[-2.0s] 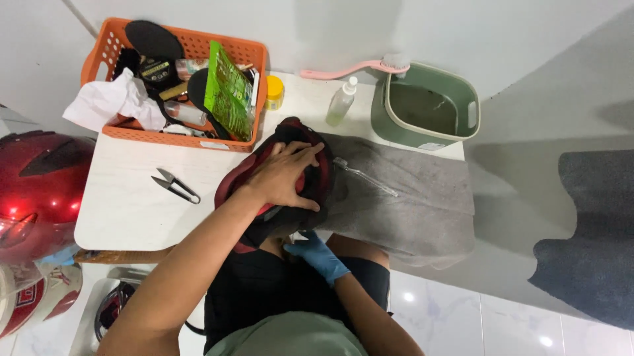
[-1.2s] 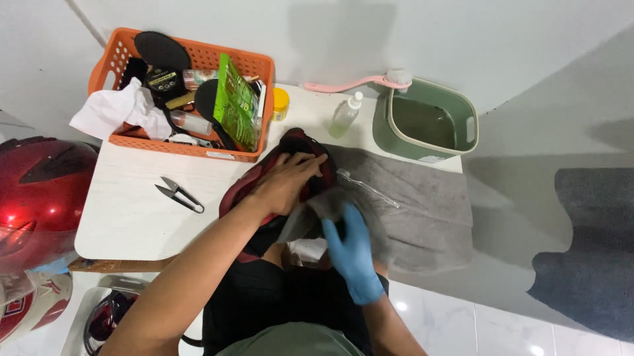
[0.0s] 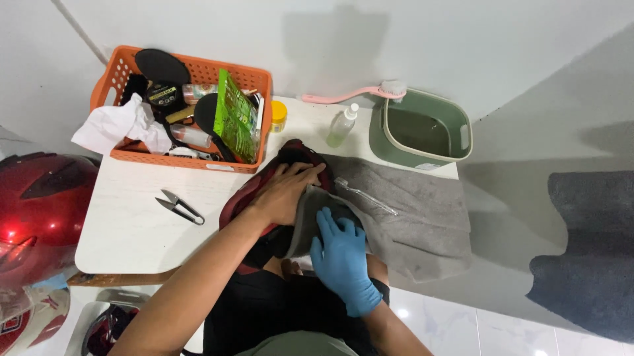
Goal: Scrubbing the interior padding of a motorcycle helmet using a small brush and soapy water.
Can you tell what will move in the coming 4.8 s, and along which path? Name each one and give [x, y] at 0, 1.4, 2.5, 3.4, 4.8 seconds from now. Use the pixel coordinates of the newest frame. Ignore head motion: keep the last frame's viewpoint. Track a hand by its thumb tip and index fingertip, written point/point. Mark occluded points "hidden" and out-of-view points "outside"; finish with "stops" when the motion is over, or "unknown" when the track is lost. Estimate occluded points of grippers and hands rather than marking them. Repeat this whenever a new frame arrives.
clear toothbrush: [367, 197] [367, 197] [359, 183] [342, 199] [356, 196]
gray towel: [392, 218] [396, 215] [411, 212] [411, 212] [395, 201]
red and black helmet padding: [275, 203] [276, 197] [279, 195] [276, 192] [280, 187]
left hand: [316, 204]/[324, 179] [315, 211]/[325, 177] [322, 225]/[325, 173] [319, 226]/[324, 171] [322, 219]/[329, 167]
right hand: [315, 238]/[318, 212] [322, 209]/[323, 192] [363, 193]/[366, 183] [355, 202]/[352, 195] [304, 237]/[306, 245]

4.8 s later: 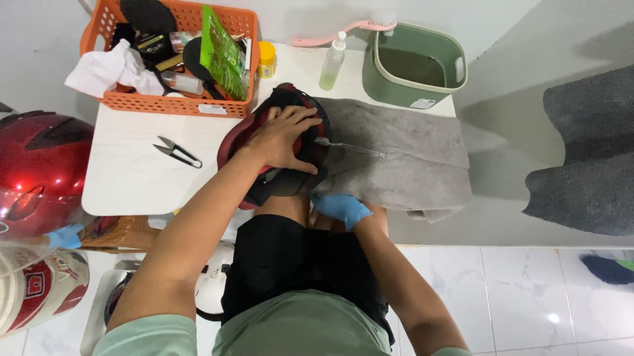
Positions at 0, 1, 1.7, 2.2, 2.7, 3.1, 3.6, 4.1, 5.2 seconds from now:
gray towel: [394, 158] [407, 156] stops
right hand: [305, 201]/[309, 210] [353, 147]/[358, 127] [355, 146]/[356, 132] stops

